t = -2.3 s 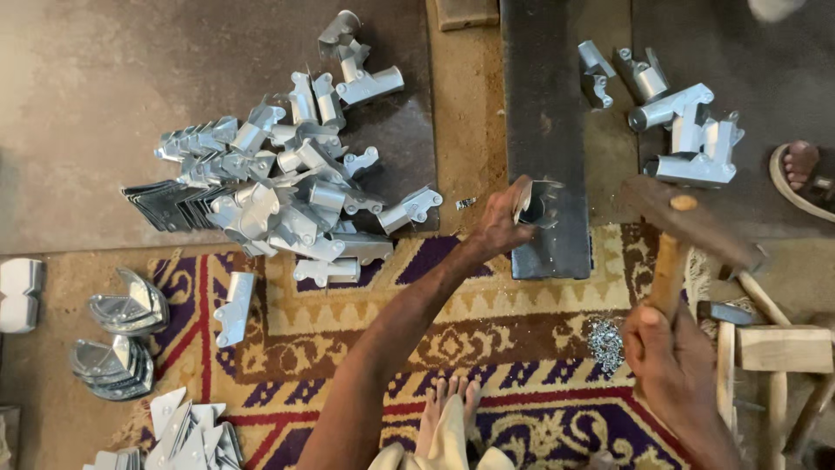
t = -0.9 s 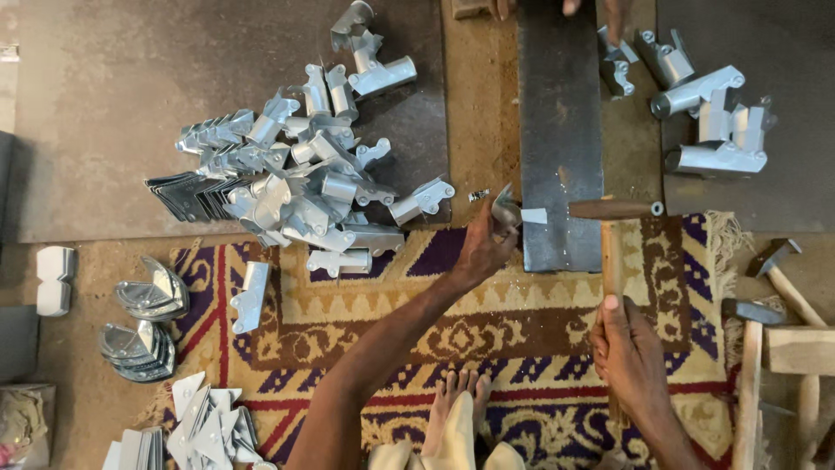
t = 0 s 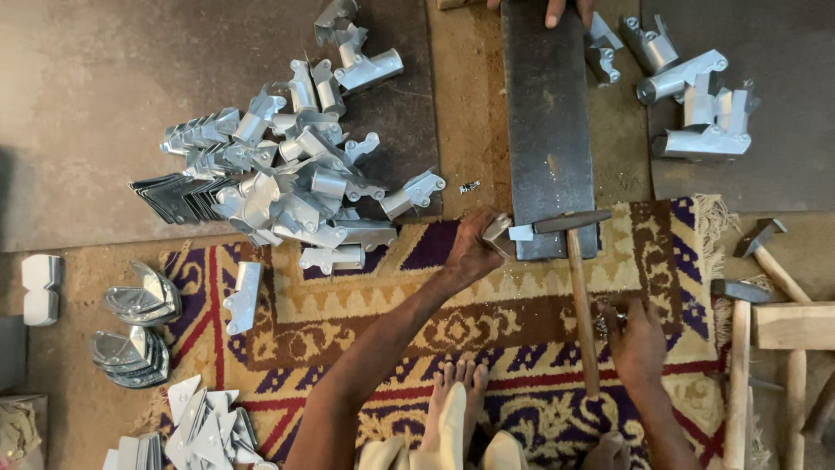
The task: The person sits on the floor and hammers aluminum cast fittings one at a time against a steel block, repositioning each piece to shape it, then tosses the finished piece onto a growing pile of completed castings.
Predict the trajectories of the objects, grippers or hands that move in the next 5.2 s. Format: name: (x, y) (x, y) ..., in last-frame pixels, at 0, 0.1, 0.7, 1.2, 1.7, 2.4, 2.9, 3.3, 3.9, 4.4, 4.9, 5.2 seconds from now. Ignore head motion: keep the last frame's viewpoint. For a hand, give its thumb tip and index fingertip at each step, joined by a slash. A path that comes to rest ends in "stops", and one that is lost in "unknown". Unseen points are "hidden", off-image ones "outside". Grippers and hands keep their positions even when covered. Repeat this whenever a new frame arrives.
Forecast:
wooden-handled cross-peen hammer: (575, 268) (575, 268) (575, 268) (575, 268) (575, 268) (575, 268) (575, 268) (597, 282) (582, 281) (580, 291) (583, 277) (577, 277)
silver metal corner fitting: (504, 232) (502, 235) (500, 238) (496, 238) (500, 236) (501, 235) (505, 236) (504, 239) (516, 243) (504, 238) (512, 243) (511, 241)
left hand: (510, 243)/(505, 221) (507, 243)/(505, 222) (512, 245)/(510, 237) (502, 247)/(501, 230) (511, 250)/(513, 233) (511, 244)/(509, 234) (516, 243)/(511, 239) (506, 252)/(504, 239) (519, 254)/(521, 239) (515, 256)/(513, 235) stops
right hand: (600, 309)/(610, 304) (597, 328)/(613, 320) (622, 314)/(617, 299) (534, 260)/(539, 241) (533, 254)/(535, 215) (534, 243)/(537, 220) (535, 258)/(548, 224) (593, 314)/(588, 331) (596, 321)/(596, 329) (579, 321)/(592, 318) (590, 321)/(587, 324) (578, 326)/(571, 327)

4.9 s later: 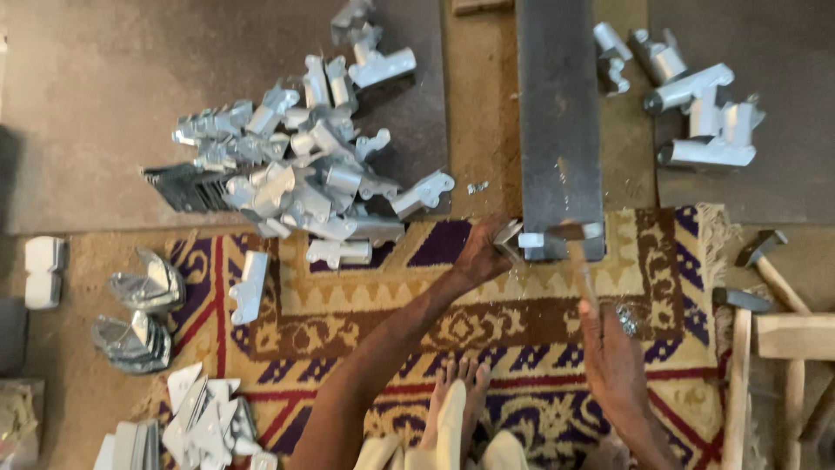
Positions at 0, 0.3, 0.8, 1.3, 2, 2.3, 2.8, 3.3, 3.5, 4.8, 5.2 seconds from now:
wooden-handled cross-peen hammer: (582, 274) (577, 273) (586, 286) (679, 292) (586, 286) (609, 280) (603, 285) (614, 273) (610, 234) stops
silver metal corner fitting: (514, 239) (513, 237) (507, 239) (514, 231) (537, 226) (533, 225) (527, 212) (439, 225) (339, 212) (446, 177) (446, 177)
silver metal corner fitting: (707, 154) (707, 154) (707, 154) (707, 154) (707, 154) (707, 154) (707, 154) (707, 154) (707, 154) (460, 255) (431, 301)
left hand: (519, 248)/(515, 236) (516, 250)/(515, 237) (517, 244)/(515, 226) (511, 245)/(508, 224) (534, 249)/(533, 198) (536, 201)/(528, 185) (525, 180)/(520, 184) (440, 184)/(463, 206) (362, 156)/(372, 181) (478, 208)/(497, 223) (462, 288)/(444, 267)
right hand: (589, 317)/(585, 321) (577, 321)/(569, 323) (578, 316)/(592, 331) (617, 320)/(602, 317) (585, 322)/(584, 338) (600, 321)/(588, 342) (602, 323)/(604, 339) (562, 310)/(542, 333) (541, 271)/(531, 275) (675, 270)/(682, 261) (596, 319)/(616, 313)

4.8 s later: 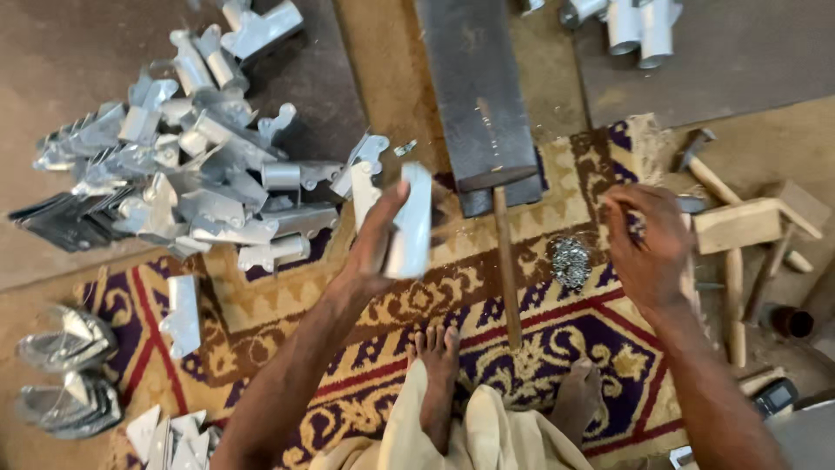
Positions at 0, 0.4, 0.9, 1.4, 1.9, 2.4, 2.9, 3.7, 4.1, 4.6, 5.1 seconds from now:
silver metal corner fitting: (410, 225) (391, 278) (418, 258) (441, 260) (397, 217) (409, 254) (413, 264) (412, 265) (415, 267) (417, 266) (422, 263)
left hand: (401, 188)/(429, 194) (410, 269)/(390, 248) (430, 276)/(400, 241) (435, 252)/(425, 244) (398, 210)/(383, 208) (404, 239)/(409, 237) (418, 246)/(415, 242) (418, 248)/(409, 243) (421, 252)/(408, 246) stops
right hand: (612, 206)/(616, 196) (550, 260)/(568, 250) (587, 244)/(590, 236) (489, 223)/(492, 212) (486, 220)/(489, 206) (484, 226)/(490, 206) (596, 217)/(602, 217) (558, 281)/(559, 273) (544, 241)/(560, 218) (487, 215)/(496, 177) (488, 212)/(504, 167)

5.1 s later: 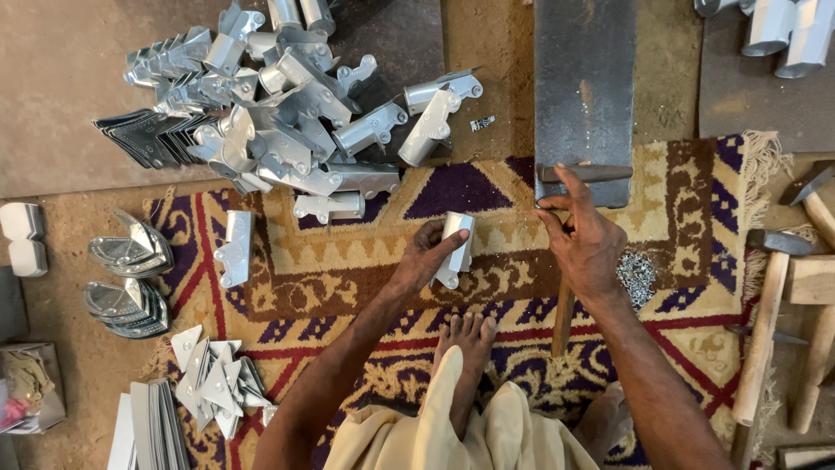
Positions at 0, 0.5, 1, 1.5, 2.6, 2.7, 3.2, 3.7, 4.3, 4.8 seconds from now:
silver metal corner fitting: (455, 248) (479, 269) (534, 305) (541, 322) (573, 320) (571, 320) (580, 305) (582, 297) (571, 291) (542, 253)
left hand: (462, 236)/(449, 225) (479, 255)/(478, 234) (544, 291)/(549, 264) (547, 306)/(549, 285) (564, 305)/(556, 293) (563, 306)/(556, 294) (579, 339)/(556, 305) (586, 328)/(563, 289) (578, 315)/(562, 275) (551, 269)/(541, 241)
right hand: (535, 213)/(563, 170) (545, 256)/(568, 220) (566, 275)/(555, 292) (587, 285)/(567, 299) (647, 243)/(590, 266) (651, 244)/(591, 267) (695, 246)/(616, 257) (688, 249)/(617, 259) (677, 242)/(607, 252) (611, 240)/(625, 230)

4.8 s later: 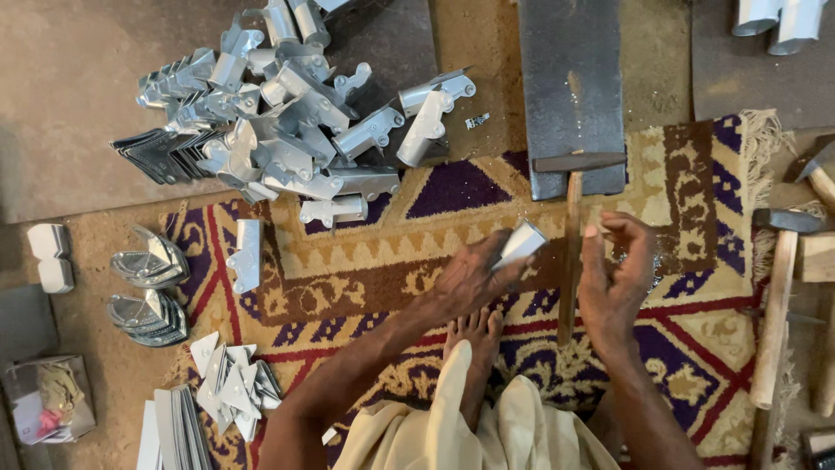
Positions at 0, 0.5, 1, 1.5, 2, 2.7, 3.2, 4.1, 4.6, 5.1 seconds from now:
wooden-handled cross-peen hammer: (573, 219) (573, 219) (582, 221) (573, 260) (590, 272) (570, 254) (576, 250) (728, 406) (669, 328) (641, 295)
silver metal corner fitting: (517, 248) (516, 215) (519, 211) (519, 212) (520, 222) (519, 211) (518, 218) (523, 217) (519, 224) (527, 227)
left hand: (526, 265)/(517, 235) (526, 229)/(513, 206) (526, 225)/(516, 205) (526, 228)/(516, 214) (528, 235)/(517, 214) (528, 227)/(517, 209) (525, 233)/(515, 208) (530, 236)/(521, 215) (526, 242)/(518, 221) (534, 243)/(524, 225)
right hand: (588, 230)/(604, 220) (559, 252)/(587, 235) (572, 261)/(580, 263) (585, 299)/(582, 303) (573, 310)/(592, 300) (582, 288)/(585, 295) (585, 284)/(583, 295) (683, 345)/(655, 330) (629, 322)/(613, 317) (633, 327)/(616, 316)

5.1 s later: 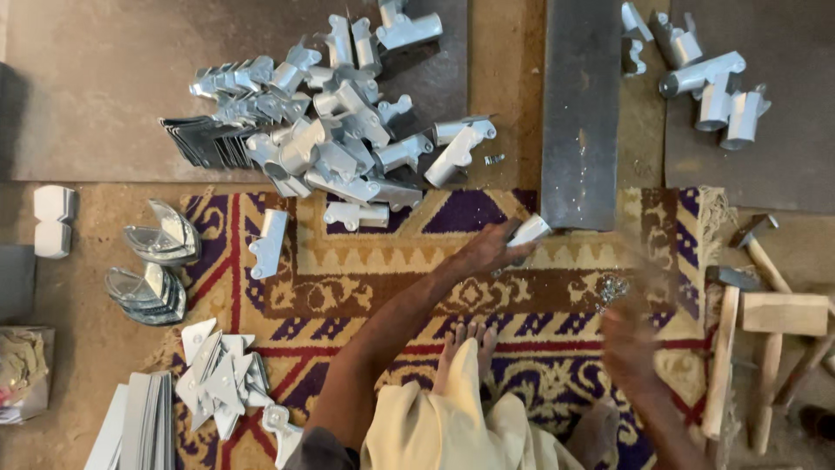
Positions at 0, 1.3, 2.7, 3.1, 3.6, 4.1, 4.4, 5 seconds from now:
wooden-handled cross-peen hammer: (635, 274) (595, 255) (595, 255) (595, 255) (756, 249) (689, 243) (695, 241) (676, 247)
silver metal corner fitting: (527, 232) (504, 236) (634, 255) (650, 205) (659, 193) stops
left hand: (534, 245)/(523, 233) (530, 243)/(510, 216) (626, 240)/(626, 230) (656, 223)/(656, 197) (658, 208)/(659, 183) (650, 205)/(658, 177) (657, 204)/(657, 181) (659, 209)/(662, 180)
right hand: (620, 316)/(603, 311) (573, 279)/(586, 271) (644, 272)/(633, 260) (677, 265)/(675, 267) (731, 283)/(718, 299) (689, 279)/(679, 296) (691, 274)/(681, 295) (678, 278)/(669, 291)

